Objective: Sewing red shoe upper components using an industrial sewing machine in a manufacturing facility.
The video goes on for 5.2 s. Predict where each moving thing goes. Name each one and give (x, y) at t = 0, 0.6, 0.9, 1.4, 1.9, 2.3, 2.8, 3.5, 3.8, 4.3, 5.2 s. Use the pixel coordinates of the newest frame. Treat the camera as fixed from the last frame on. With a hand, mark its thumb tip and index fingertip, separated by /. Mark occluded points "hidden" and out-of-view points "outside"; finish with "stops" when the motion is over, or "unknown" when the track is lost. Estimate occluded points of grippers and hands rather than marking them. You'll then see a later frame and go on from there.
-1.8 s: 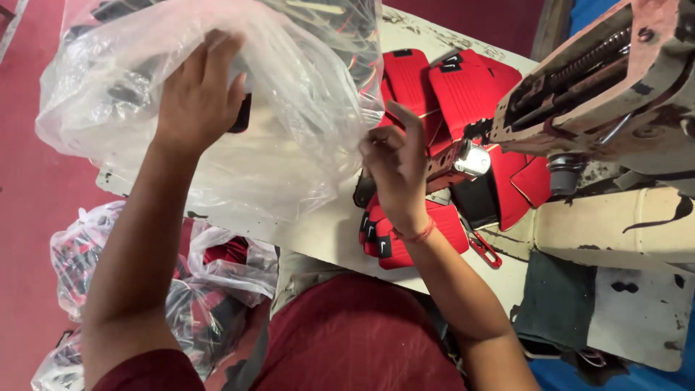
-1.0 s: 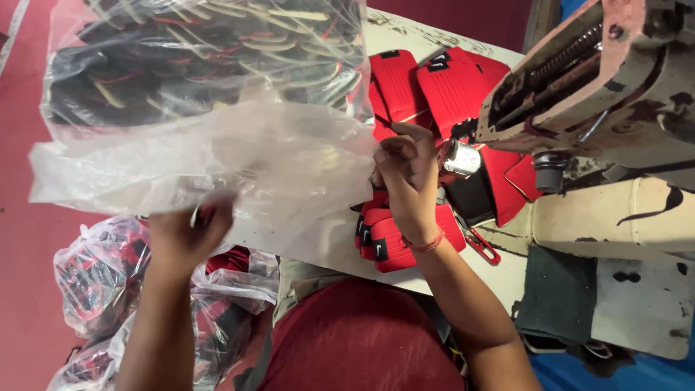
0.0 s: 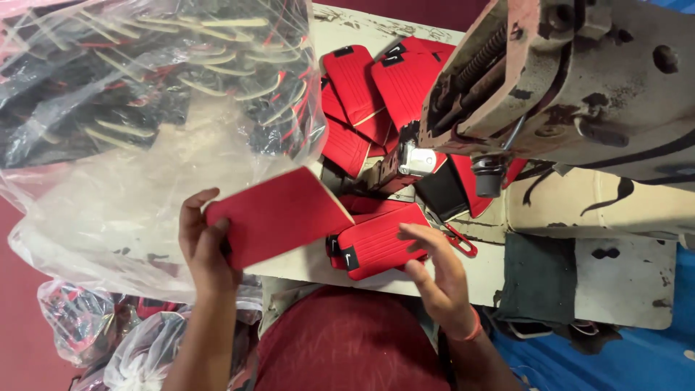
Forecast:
red shoe tongue with black label: (277, 217) (338, 217) (338, 158) (349, 125) (352, 122) (349, 119) (342, 118) (339, 110) (350, 116) (354, 110) (346, 113)
red thread snips: (455, 238) (455, 238) (455, 238) (455, 238) (448, 231) (487, 242) (495, 179) (495, 178) (481, 215) (469, 228) (488, 237)
left hand: (231, 224)/(222, 194) (374, 266)/(373, 232) (369, 179)/(374, 173) (375, 157)/(379, 151) (377, 148)/(379, 144) (370, 160)/(378, 149) (391, 141)/(392, 124) (399, 123)/(402, 106) (391, 116)/(400, 98) (363, 112)/(384, 109) (273, 83)/(337, 65)
right hand: (413, 260)/(412, 227) (400, 222)/(411, 203) (406, 200)/(408, 176) (430, 234)/(436, 216) (447, 243)/(457, 226) (482, 247)/(489, 246) (475, 182)/(481, 172) (461, 171)/(466, 174) (470, 230)/(479, 213) (456, 239)/(470, 220) (437, 233)/(444, 220)

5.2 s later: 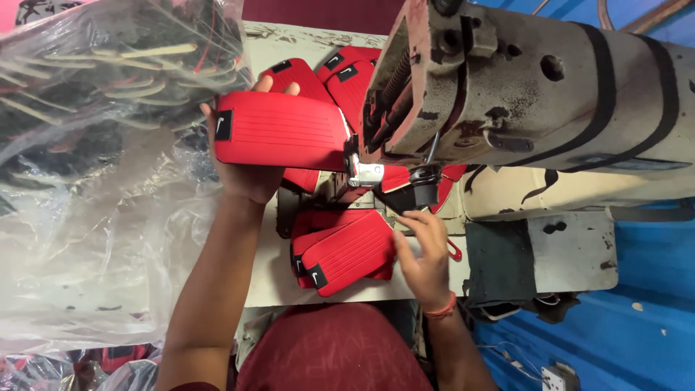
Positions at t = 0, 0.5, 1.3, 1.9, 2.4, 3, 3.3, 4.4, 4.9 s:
red shoe tongue with black label: (281, 130) (280, 153) (324, 236) (324, 216) (383, 213) (392, 207) (391, 199) (379, 168) (375, 166)
left hand: (202, 108)/(269, 80) (187, 133)/(257, 108) (311, 208)/(304, 188) (308, 181)/(303, 167) (337, 205)/(340, 181) (345, 211)/(345, 184) (342, 203)/(345, 179) (333, 147)/(329, 122) (343, 137)/(351, 134)
right hand: (398, 234)/(402, 220) (364, 255)/(366, 242) (359, 263)/(363, 226) (358, 237)/(360, 202) (427, 224)/(441, 191) (434, 225)/(454, 189) (436, 214)/(454, 178) (438, 175)/(452, 155) (434, 166)/(444, 142)

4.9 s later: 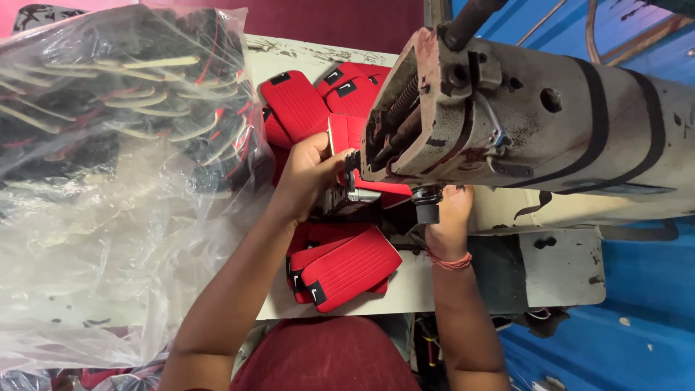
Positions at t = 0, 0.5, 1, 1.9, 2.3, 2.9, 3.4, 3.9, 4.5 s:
red shoe tongue with black label: (378, 177) (378, 176) (378, 177) (322, 157) (320, 158) (297, 198) (299, 198) (297, 179) (294, 156)
left hand: (347, 149)/(356, 146) (346, 145)/(352, 138) (348, 149)/(354, 141) (317, 186)/(318, 180) (302, 164)/(315, 155) (313, 221)/(314, 191) (316, 218)/(312, 190) (318, 194)/(309, 173) (316, 172)/(309, 159)
right hand: (435, 179)/(445, 155) (440, 180)/(445, 182) (444, 182)/(453, 171) (338, 260)/(340, 244) (341, 261)/(343, 247) (351, 270)/(355, 255) (340, 271)/(341, 256) stops

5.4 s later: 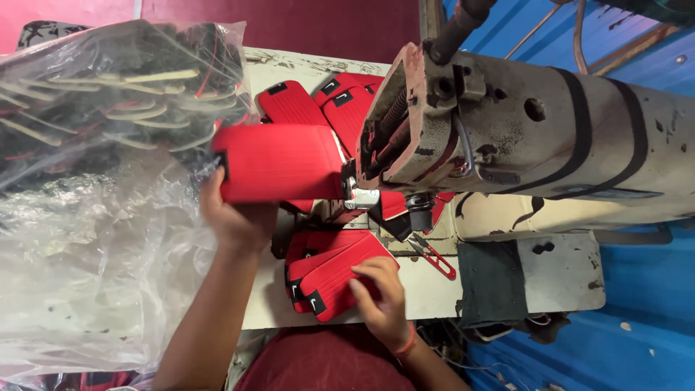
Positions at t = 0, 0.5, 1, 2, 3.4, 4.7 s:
red shoe tongue with black label: (280, 163) (399, 234) (394, 238) (393, 203) (317, 165) (306, 180)
left hand: (219, 178)/(239, 145) (342, 257)/(336, 240) (341, 233)/(340, 212) (336, 189)/(325, 182) (324, 202)/(326, 199) (293, 190)/(297, 165)
right hand: (351, 284)/(353, 271) (431, 261)/(422, 246) (422, 269)/(458, 232) (430, 211)/(444, 185) (345, 270)/(347, 252) (341, 272)/(343, 256)

